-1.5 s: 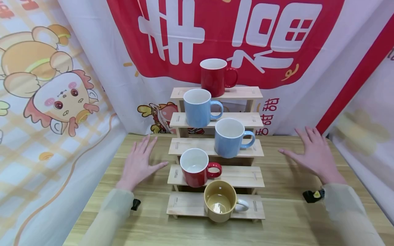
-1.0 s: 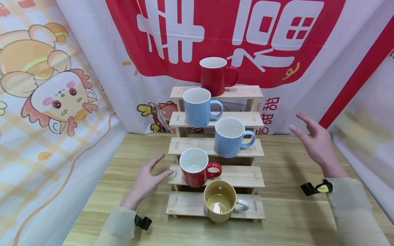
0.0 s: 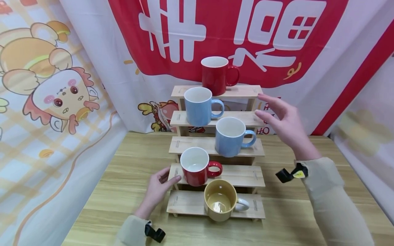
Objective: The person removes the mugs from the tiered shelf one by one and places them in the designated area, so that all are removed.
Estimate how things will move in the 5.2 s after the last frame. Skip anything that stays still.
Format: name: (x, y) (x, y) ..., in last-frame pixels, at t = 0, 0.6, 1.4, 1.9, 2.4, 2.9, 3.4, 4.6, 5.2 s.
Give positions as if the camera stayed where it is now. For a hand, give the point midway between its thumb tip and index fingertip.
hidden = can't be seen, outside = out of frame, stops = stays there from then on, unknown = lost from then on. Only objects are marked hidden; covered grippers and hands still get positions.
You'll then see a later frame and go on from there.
red mug with white interior: (215, 74) (215, 74) (215, 75) (217, 74) (234, 75) (271, 80) (302, 95) (275, 141) (273, 142)
right hand: (255, 103) (239, 71) (226, 68) (229, 69) (247, 69) (289, 74) (321, 94) (283, 142) (279, 145)

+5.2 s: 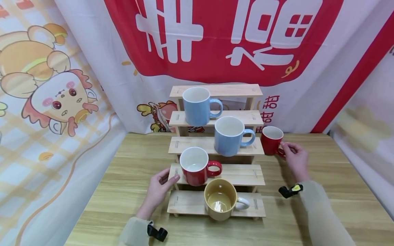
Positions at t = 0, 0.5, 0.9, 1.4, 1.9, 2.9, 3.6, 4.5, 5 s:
light blue mug: (197, 106) (197, 106) (197, 106) (197, 106) (197, 106) (197, 106) (199, 106) (225, 88) (267, 83)
right hand: (278, 143) (274, 146) (284, 136) (275, 106) (234, 99) (208, 101) (211, 103) (239, 87) (281, 86)

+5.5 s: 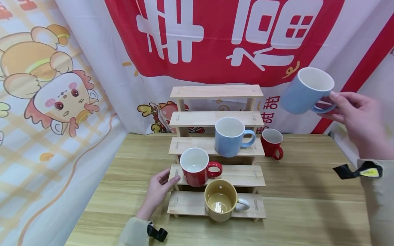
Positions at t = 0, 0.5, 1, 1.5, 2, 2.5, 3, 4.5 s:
light blue mug: (307, 90) (323, 108) (306, 133) (297, 141) (294, 143) stops
right hand: (325, 94) (337, 114) (316, 138) (305, 146) (301, 148) (303, 148) (308, 133) (244, 131)

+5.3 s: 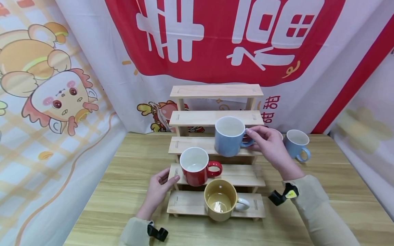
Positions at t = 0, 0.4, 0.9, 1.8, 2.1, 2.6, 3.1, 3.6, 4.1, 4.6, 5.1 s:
light blue mug: (229, 136) (230, 136) (232, 136) (288, 132) (310, 133) (333, 136) (340, 136) (328, 138) (320, 144) stops
right hand: (242, 130) (243, 130) (245, 132) (307, 134) (328, 135) (350, 140) (354, 141) (337, 141) (327, 148) (327, 151) (337, 139)

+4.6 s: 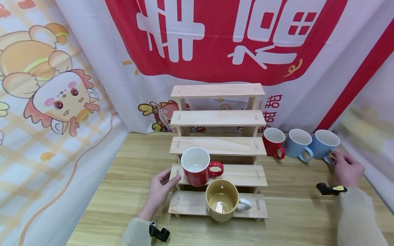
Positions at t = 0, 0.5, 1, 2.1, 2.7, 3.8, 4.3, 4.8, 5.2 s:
red mug with white interior: (196, 166) (196, 166) (196, 166) (196, 166) (196, 166) (197, 166) (201, 165) (201, 167) (207, 164)
right hand: (330, 150) (341, 139) (340, 117) (245, 150) (218, 165) (212, 164) (215, 165) (216, 167) (223, 164)

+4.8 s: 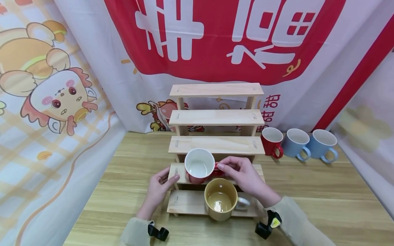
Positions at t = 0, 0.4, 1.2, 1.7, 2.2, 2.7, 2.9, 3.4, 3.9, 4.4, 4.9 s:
red mug with white interior: (199, 166) (206, 163) (261, 141) (304, 134) (302, 153) (292, 166) stops
right hand: (215, 166) (221, 164) (280, 147) (324, 143) (318, 161) (304, 172) (302, 173) (299, 176) (306, 164) (289, 157) (260, 169)

